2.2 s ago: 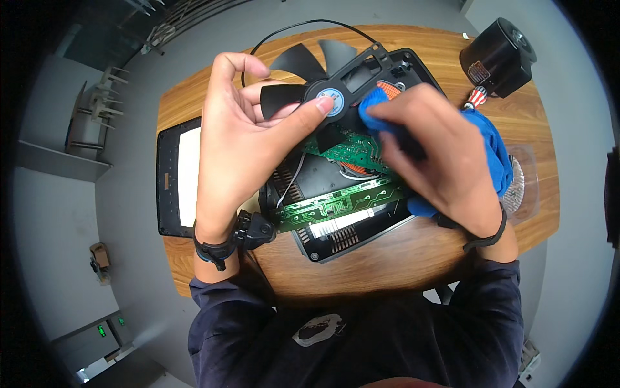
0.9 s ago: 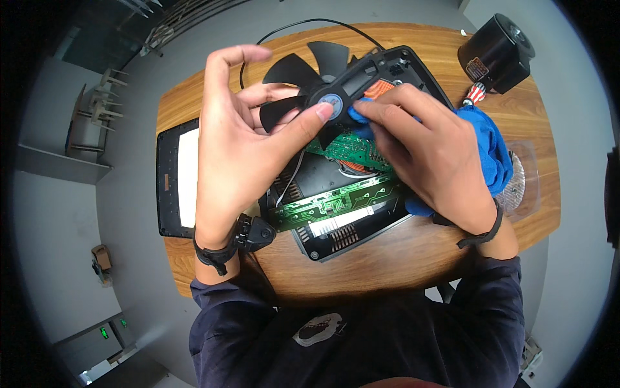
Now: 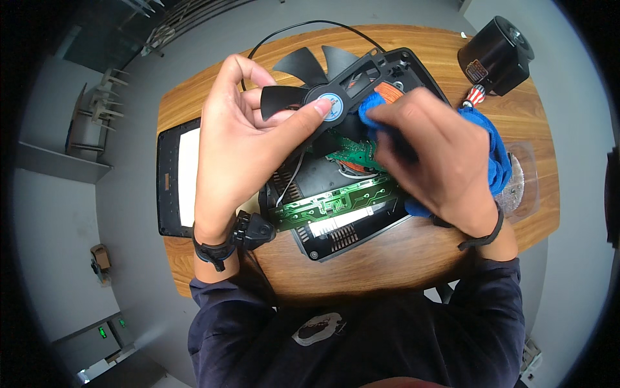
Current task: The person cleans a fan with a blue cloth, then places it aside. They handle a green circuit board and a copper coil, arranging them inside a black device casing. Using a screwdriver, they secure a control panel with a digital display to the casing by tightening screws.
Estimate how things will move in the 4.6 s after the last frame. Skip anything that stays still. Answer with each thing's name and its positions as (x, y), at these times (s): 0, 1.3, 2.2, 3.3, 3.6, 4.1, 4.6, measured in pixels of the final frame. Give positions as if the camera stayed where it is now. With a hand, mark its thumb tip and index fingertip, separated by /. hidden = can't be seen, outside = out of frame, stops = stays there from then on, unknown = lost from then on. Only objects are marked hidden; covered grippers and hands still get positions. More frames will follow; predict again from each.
black plastic cooling fan: (327, 106) (328, 104) (332, 106) (334, 109) (317, 97) (335, 110) (331, 104)
blue cloth: (491, 153) (480, 150) (483, 151) (480, 149) (489, 151) (477, 148) (472, 148)
left hand: (321, 107)/(276, 81) (324, 103)/(273, 82) (325, 108)/(273, 84) (330, 105)/(279, 88) (322, 99)/(275, 50) (331, 108)/(282, 87) (329, 101)/(286, 63)
right hand: (391, 129)/(380, 111) (376, 146)/(359, 120) (376, 135)/(366, 119) (375, 145)/(366, 130) (390, 133)/(387, 119) (376, 146)/(366, 130) (370, 159)/(354, 141)

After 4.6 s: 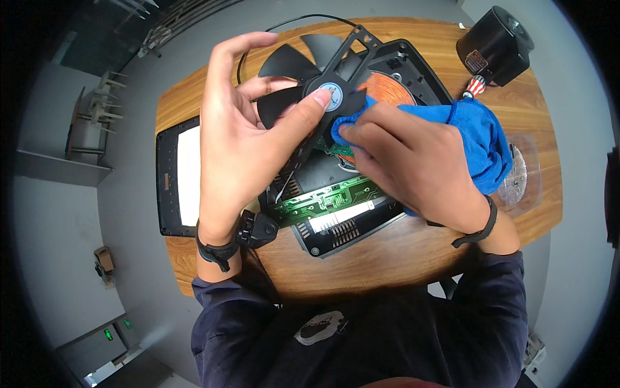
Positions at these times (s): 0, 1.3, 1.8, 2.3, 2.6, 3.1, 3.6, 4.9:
black plastic cooling fan: (327, 96) (336, 89) (255, 57) (288, 119) (292, 162) (322, 178) (294, 203) (277, 200)
blue cloth: (475, 139) (475, 138) (470, 139) (458, 156) (460, 144) (558, 109) (520, 124) (529, 133)
left hand: (325, 93)/(281, 56) (330, 95)/(279, 70) (264, 56)/(229, 30) (295, 119)/(274, 77) (271, 155)/(280, 117) (274, 181)/(292, 155) (280, 187)/(291, 169) (282, 190)/(288, 171)
right hand: (370, 152)/(353, 134) (365, 151)/(346, 128) (383, 156)/(368, 143) (480, 173)/(486, 106) (489, 166)/(478, 134) unknown

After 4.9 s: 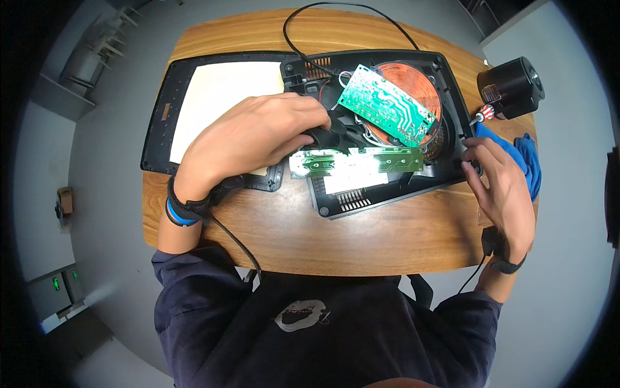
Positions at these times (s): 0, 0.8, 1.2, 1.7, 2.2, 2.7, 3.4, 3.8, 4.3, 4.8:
black plastic cooling fan: (327, 134) (337, 119) (320, 114) (331, 122) (333, 117) stops
wide green circuit board: (387, 107) (381, 109) (388, 103) (388, 105) (375, 106) (375, 89) (380, 100) (384, 102) (385, 102) (395, 103)
round copper coil: (399, 104) (399, 104) (399, 104) (398, 101) (400, 100) (406, 67) (425, 72) (440, 79) (401, 71) (401, 71)
black power cord: (312, 5) (312, 5) (312, 5) (312, 5) (312, 5) (312, 5) (312, 5) (352, 7) (314, 4) (290, 10)
left hand: (305, 141)/(318, 124) (291, 135)/(311, 122) (280, 118)/(296, 110) (272, 120)/(293, 115) (378, 75)/(375, 61) (387, 35)/(383, 27) (328, 53)/(341, 41) (331, 50)/(336, 35) (338, 54)/(351, 43) (340, 63)/(348, 48)
right hand: (468, 169)/(471, 158) (408, 145)/(407, 99) (426, 126)/(419, 90) (420, 128)/(426, 74) (414, 108)/(421, 66) (421, 87)/(431, 39) (446, 72)/(455, 63) (463, 81)/(471, 73) (438, 78)/(446, 41) (411, 102)/(402, 81)

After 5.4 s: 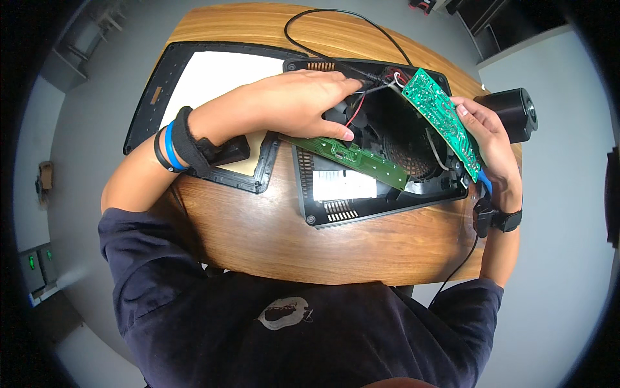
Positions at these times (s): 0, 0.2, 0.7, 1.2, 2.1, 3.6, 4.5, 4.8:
black plastic cooling fan: (356, 126) (354, 124) (349, 117) (354, 122) (306, 109) (288, 85) (374, 47) (371, 60)
wide green circuit board: (443, 121) (456, 121) (463, 127) (460, 129) (460, 131) (409, 163) stops
black power cord: (310, 12) (310, 12) (310, 12) (310, 12) (310, 12) (310, 12) outside outside
left hand: (349, 133)/(356, 86) (349, 117)/(353, 89) (338, 87)/(344, 72) (343, 127)/(352, 107) (326, 87)/(344, 83) (308, 62)/(306, 53) (389, 30)/(392, 19) (389, 30)/(397, 20)
right hand: (456, 105)/(438, 105) (469, 107)/(451, 102) (475, 112)/(454, 106) (474, 113)/(453, 110) (474, 113)/(451, 109) (355, 112)/(360, 91) (386, 76)/(404, 36) (390, 64)/(406, 44)

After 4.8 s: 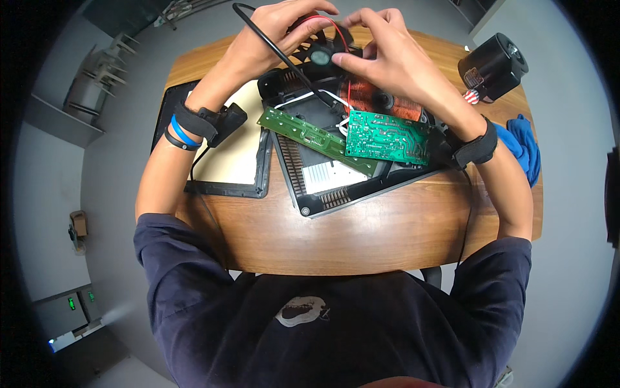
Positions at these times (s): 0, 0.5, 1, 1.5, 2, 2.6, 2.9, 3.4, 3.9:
black plastic cooling fan: (322, 56) (322, 92) (321, 93) (328, 88) (358, 7) (293, 97) (300, 90) (278, 73) (277, 104)
wide green circuit board: (387, 138) (387, 138) (387, 138) (387, 138) (387, 138) (387, 138) (391, 139) (388, 111) (381, 117)
black power cord: (237, 8) (228, 30) (211, 56) (201, 66) (219, 45) (220, 45) (220, 45) (209, 34) (198, 78)
left hand: (326, 24)/(331, 12) (314, 65)/(325, 51) (287, 113)/(305, 102) (297, 83)/(307, 98) (307, 50)/(315, 83) (280, 101)/(317, 76) (300, 110)/(322, 81) (288, 90)/(317, 48) (265, 120)/(310, 102)
right hand: (343, 53)/(353, 29) (359, 53)/(360, 50) (327, 92)/(315, 62) (333, 76)/(330, 55) (403, 19)/outside (326, 104)/(317, 92) (364, 122)/(360, 71) (407, 121)/(404, 98) (410, 128)/(398, 111)

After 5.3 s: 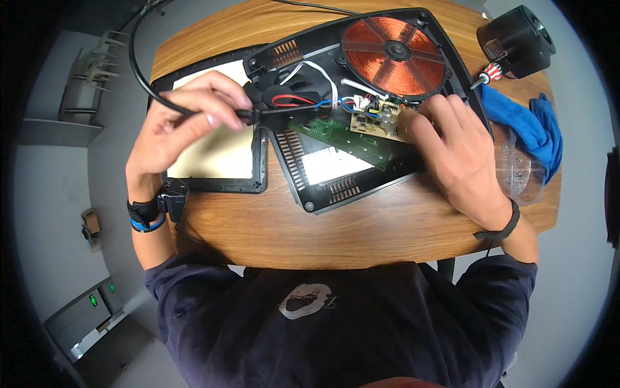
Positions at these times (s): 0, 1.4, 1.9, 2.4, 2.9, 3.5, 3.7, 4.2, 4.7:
black plastic cooling fan: (279, 102) (297, 110) (331, 73) (319, 69) stops
wide green circuit board: (384, 120) (416, 90) (425, 85) (418, 84) (412, 87) (410, 94) (410, 101) (404, 107) (413, 102)
long control board with digital display: (339, 141) (339, 141) (339, 141) (318, 111) (327, 112) (330, 115) (312, 79) outside (283, 105)
black power cord: (133, 44) (215, 52) (215, 52) (208, 33) (249, 18) stops
left hand: (217, 121)/(237, 121) (290, 128)/(294, 100) (315, 78)/(325, 50) (295, 62)/(290, 41) (267, 41)/(265, 13) (274, 87)/(277, 65) (255, 62)/(248, 47) (141, 13)/outside (256, 212)/(262, 220)
right hand: (420, 138)/(408, 117) (446, 114)/(439, 88) (454, 114)/(447, 81) (447, 114)/(441, 82) (442, 118)/(437, 87) (438, 118)/(435, 95) (437, 120)/(435, 98) (435, 129)/(429, 108) (434, 124)/(435, 99)

